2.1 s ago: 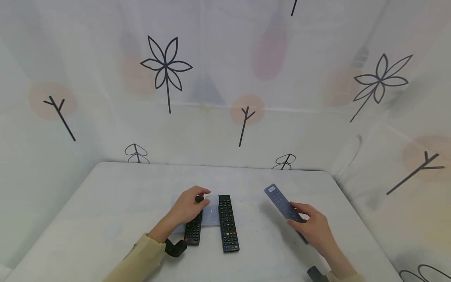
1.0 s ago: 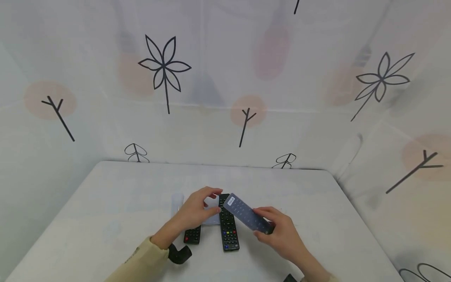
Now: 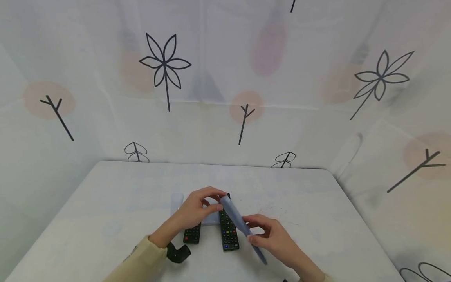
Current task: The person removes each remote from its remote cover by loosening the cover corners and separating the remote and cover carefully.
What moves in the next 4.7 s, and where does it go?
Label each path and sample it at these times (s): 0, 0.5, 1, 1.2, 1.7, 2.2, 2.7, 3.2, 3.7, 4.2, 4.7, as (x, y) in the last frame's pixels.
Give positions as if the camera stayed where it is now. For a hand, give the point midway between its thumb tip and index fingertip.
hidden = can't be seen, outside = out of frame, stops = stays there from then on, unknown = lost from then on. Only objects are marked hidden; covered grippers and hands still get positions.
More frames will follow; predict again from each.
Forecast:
black remote control with white label: (242, 227) (238, 227) (234, 226) (229, 225) (220, 222) (215, 214) stops
translucent pale blue remote cover: (242, 227) (238, 227) (234, 228) (229, 226) (219, 224) (214, 217) stops
left hand: (230, 201) (230, 199) (231, 198) (230, 199) (229, 201) (224, 199) (220, 199) (220, 197) (217, 195) (220, 199) (222, 200)
right hand: (249, 228) (245, 226) (239, 224) (236, 223) (233, 212) (231, 198) (223, 200) (221, 199) (221, 199) (222, 199) (226, 197)

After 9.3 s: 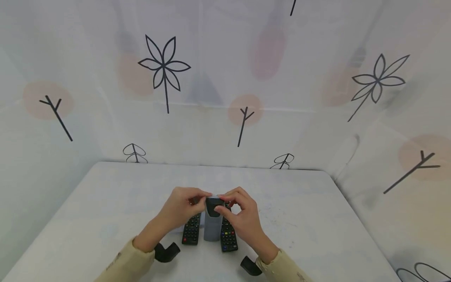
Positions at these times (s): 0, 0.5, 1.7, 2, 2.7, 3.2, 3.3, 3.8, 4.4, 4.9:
left hand: (214, 199) (216, 197) (214, 200) (213, 200) (213, 201) (212, 208) (212, 210) (212, 214) (211, 221) (209, 228)
right hand: (224, 206) (230, 201) (230, 201) (229, 202) (229, 203) (228, 208) (228, 209) (227, 214) (227, 220) (225, 224)

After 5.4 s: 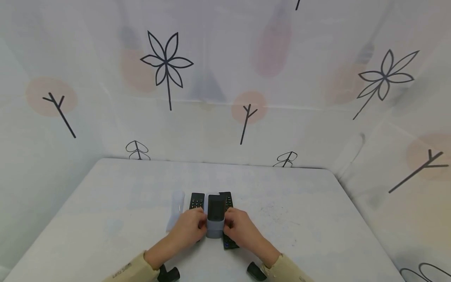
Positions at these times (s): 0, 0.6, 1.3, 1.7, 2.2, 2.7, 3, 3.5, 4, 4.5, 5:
black remote control with white label: (216, 215) (216, 213) (216, 215) (219, 213) (216, 213) (219, 213) (219, 215) (220, 216) (223, 209) stops
translucent pale blue remote cover: (215, 228) (215, 228) (216, 228) (216, 228) (215, 228) (216, 228) (217, 230) (218, 230) (216, 223) (213, 221) (211, 216)
left hand: (211, 229) (212, 229) (213, 225) (213, 225) (212, 226) (212, 227) (214, 229) (215, 228) (216, 219) (217, 212) (214, 210)
right hand: (228, 228) (229, 230) (229, 223) (226, 220) (225, 222) (225, 219) (227, 213) (231, 205) (239, 200) (243, 201) (246, 199)

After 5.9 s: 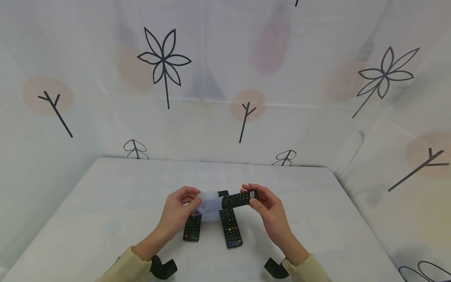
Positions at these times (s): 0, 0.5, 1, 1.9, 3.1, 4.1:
right hand: (255, 193) (255, 194) (256, 197) (257, 203) (254, 206) (257, 209)

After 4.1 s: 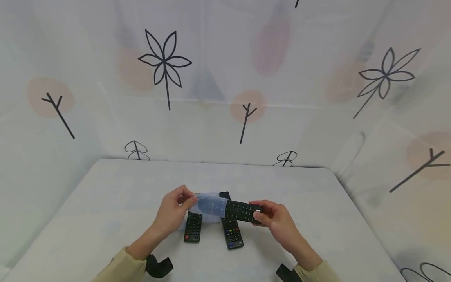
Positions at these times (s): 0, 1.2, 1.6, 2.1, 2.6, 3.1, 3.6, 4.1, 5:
black remote control with white label: (232, 210) (236, 212) (237, 212) (238, 213) (239, 213) (239, 214) (241, 214) (242, 217) (242, 218)
translucent pale blue remote cover: (209, 205) (206, 208) (205, 208) (203, 208) (202, 208) (201, 208) (200, 208) stops
left hand: (202, 201) (197, 203) (195, 204) (194, 204) (194, 204) (193, 203) (192, 204) stops
right hand: (257, 210) (263, 213) stops

